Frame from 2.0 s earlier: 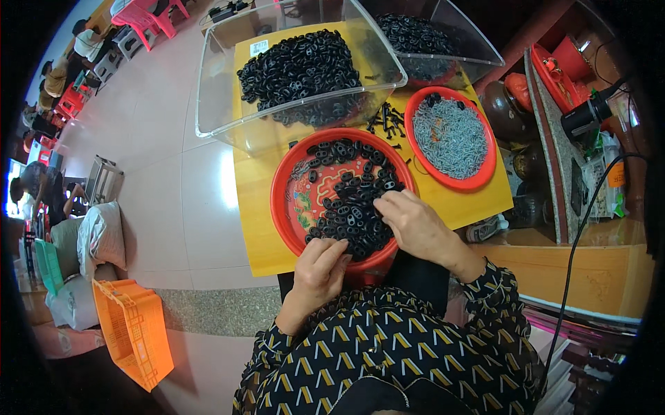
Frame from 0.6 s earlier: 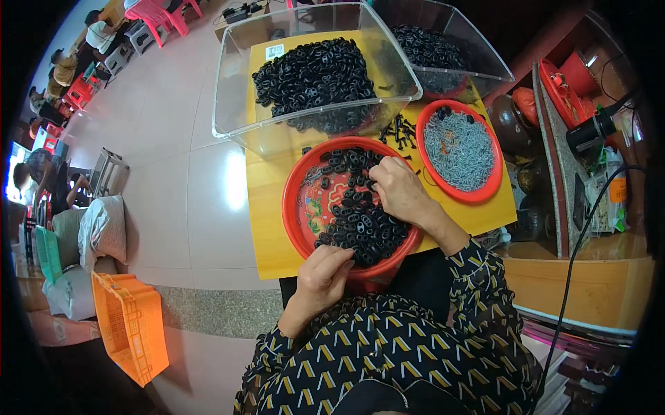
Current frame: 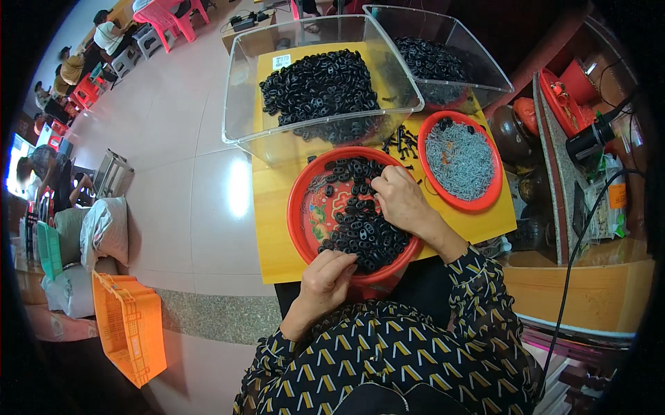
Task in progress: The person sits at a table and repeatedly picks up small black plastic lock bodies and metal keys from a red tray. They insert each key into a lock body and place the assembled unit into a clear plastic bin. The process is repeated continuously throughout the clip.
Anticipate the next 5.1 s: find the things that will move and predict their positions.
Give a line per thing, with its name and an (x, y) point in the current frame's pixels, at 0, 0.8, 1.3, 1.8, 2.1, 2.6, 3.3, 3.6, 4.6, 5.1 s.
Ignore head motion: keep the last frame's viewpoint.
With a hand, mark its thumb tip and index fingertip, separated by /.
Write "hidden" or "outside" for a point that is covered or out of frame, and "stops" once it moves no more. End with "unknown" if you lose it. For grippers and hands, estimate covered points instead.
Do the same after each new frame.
small black plastic insert: hidden hidden hidden hidden hidden (369, 241) (351, 261) (351, 255) (358, 253) (375, 239)
small metal spring key: hidden hidden hidden hidden hidden (330, 241) (346, 260) (347, 257) (357, 255) (374, 244)
left hand: (352, 267)/(353, 258) (342, 265)/(344, 256) (304, 232)/(299, 229) (308, 232)/(303, 226) (312, 227)/(307, 222) (327, 251)/(329, 246) (337, 258)/(342, 256) (338, 255)/(341, 252) (350, 253)/(354, 255) (333, 221)/(334, 216)
right hand: (380, 195)/(378, 188) (380, 191)/(377, 187) (377, 192)/(376, 191) (372, 197)/(372, 188) (371, 192)/(372, 187) (372, 242)/(367, 236) (354, 262)/(353, 259) (354, 258)/(353, 254) (361, 255)/(361, 254) (378, 241)/(373, 236)

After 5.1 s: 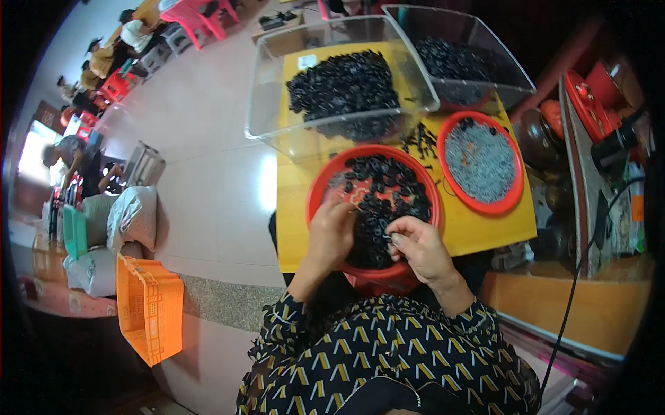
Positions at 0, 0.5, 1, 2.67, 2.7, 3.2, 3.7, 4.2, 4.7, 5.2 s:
small black plastic insert: (391, 236) (391, 240) (389, 239) (384, 239) (384, 240) (388, 242) (382, 240) (382, 242) (381, 243) (377, 245)
black oval plastic lock body: hidden hidden (356, 225) (367, 239) (369, 239) (364, 240) (365, 242) (366, 243) (367, 245) (371, 247)
left hand: (352, 215)/(354, 210) (357, 214)/(354, 210) (358, 227)/(355, 221) (363, 242)/(366, 230) (364, 243)/(366, 230) (363, 248)/(363, 228) (365, 251)/(364, 231) unknown
right hand: (394, 237)/(390, 232) (396, 234)/(393, 238) (392, 236)/(390, 237) (391, 238)/(386, 232) (392, 238)/(386, 232) (390, 244)/(389, 238) (383, 245)/(382, 237) (385, 246)/(381, 244) (381, 249)/(384, 242) (377, 250)/(379, 245)

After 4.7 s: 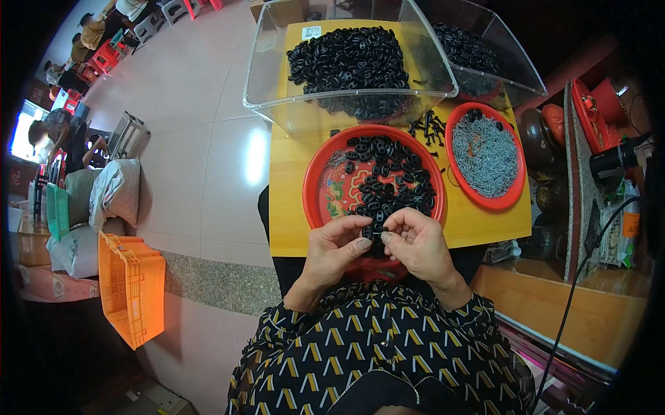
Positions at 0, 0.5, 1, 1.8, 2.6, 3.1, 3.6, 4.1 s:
left hand: (368, 243)/(369, 220) (373, 246)/(373, 224) (374, 250)/(378, 230) (374, 243)/(376, 220) (329, 197)/(326, 191) (327, 195)/(326, 186) (328, 186)/(327, 178) (326, 186)/(323, 181)
right hand: (382, 237)/(386, 231) (379, 238)/(380, 234) (384, 241)/(382, 236) (395, 225)/(387, 228) (519, 66)/(508, 67) (420, 173)/(420, 173) (403, 181)/(402, 176) (396, 190)/(398, 185)

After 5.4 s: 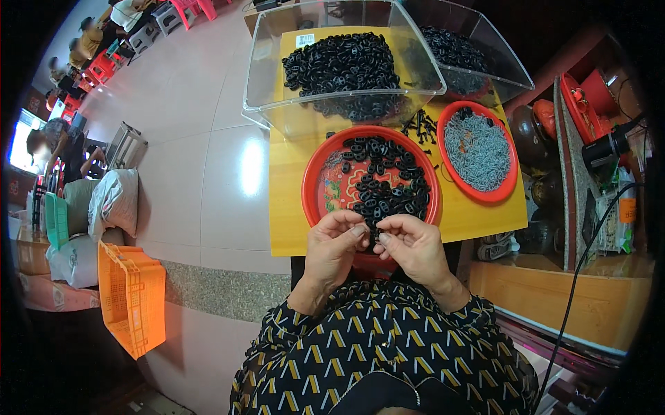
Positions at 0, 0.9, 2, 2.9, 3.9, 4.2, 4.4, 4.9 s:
small black plastic insert: (377, 232) (376, 235) (382, 231) (389, 227) (400, 218) stops
small metal spring key: (367, 228) (371, 233) (380, 233) (387, 229) (398, 222) stops
left hand: (361, 229)/(359, 218) (363, 232)/(361, 223) (377, 235)/(377, 230) (382, 228)/(383, 231) (362, 176)/(362, 170) (368, 181)/(365, 168) (368, 179)/(363, 172) (383, 224)/(382, 214)
right hand: (381, 236)/(380, 228) (379, 238)/(380, 234) (386, 235)/(387, 233) (391, 230)/(392, 228) (400, 223)/(401, 217) (402, 224)/(401, 217) (405, 221)/(401, 213) (405, 215)/(398, 211)

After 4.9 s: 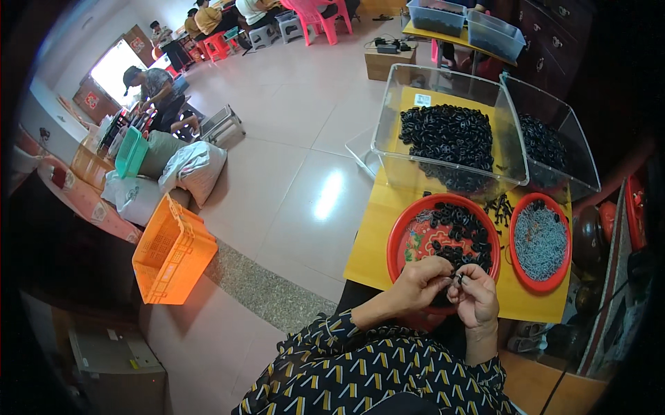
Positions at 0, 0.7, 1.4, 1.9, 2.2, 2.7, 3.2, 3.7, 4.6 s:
small black plastic insert: (459, 277) (449, 275) (444, 282) (441, 284) hidden hidden hidden hidden hidden
small metal spring key: (458, 281) (447, 277) (441, 285) hidden hidden hidden hidden hidden hidden
black oval plastic lock body: (451, 277) (435, 277) (431, 282) (434, 285) (433, 284) (435, 291) (435, 288) (435, 283) hidden
left hand: (446, 281)/(449, 272) (430, 284)/(434, 270) (427, 290)/(432, 272) (430, 293)/(435, 276) (428, 291)/(435, 277) (432, 296)/(438, 283) (432, 293)/(437, 282) (431, 290)/(436, 274) (406, 246)/(408, 239)
right hand: (466, 278)/(462, 273) (456, 278)/(453, 273) (443, 286)/(445, 282) (440, 288)/(443, 285) (440, 288)/(440, 283) (442, 291)/(441, 286) (440, 288)/(442, 287) (450, 283)/(444, 279) (578, 164)/(572, 169)

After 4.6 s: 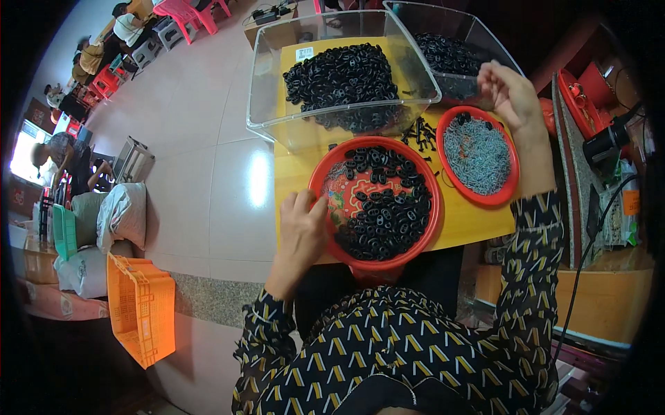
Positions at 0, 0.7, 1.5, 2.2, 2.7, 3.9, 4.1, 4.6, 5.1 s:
small black plastic insert: hidden hidden hidden (398, 195) (398, 208) (358, 197) (358, 197) (351, 191) (375, 228)
small metal spring key: hidden hidden hidden hidden hidden (351, 208) (350, 212) (335, 214) (369, 226)
left hand: (326, 213)/(325, 205) (332, 198)/(329, 194) (338, 205)/(335, 190) (337, 201)/(337, 190) (346, 201)/(339, 187) (343, 208)/(342, 205) (348, 217)/(347, 213) (333, 215)/(334, 216) (360, 226)/(363, 226)
right hand: (493, 64)/(487, 72) (431, 175)/(431, 173) (419, 184)/(419, 180) (411, 204)/(405, 195) (399, 215)/(397, 214) (367, 209)/(365, 210) (357, 212)/(358, 217) (354, 192)/(352, 194) (380, 228)/(375, 224)

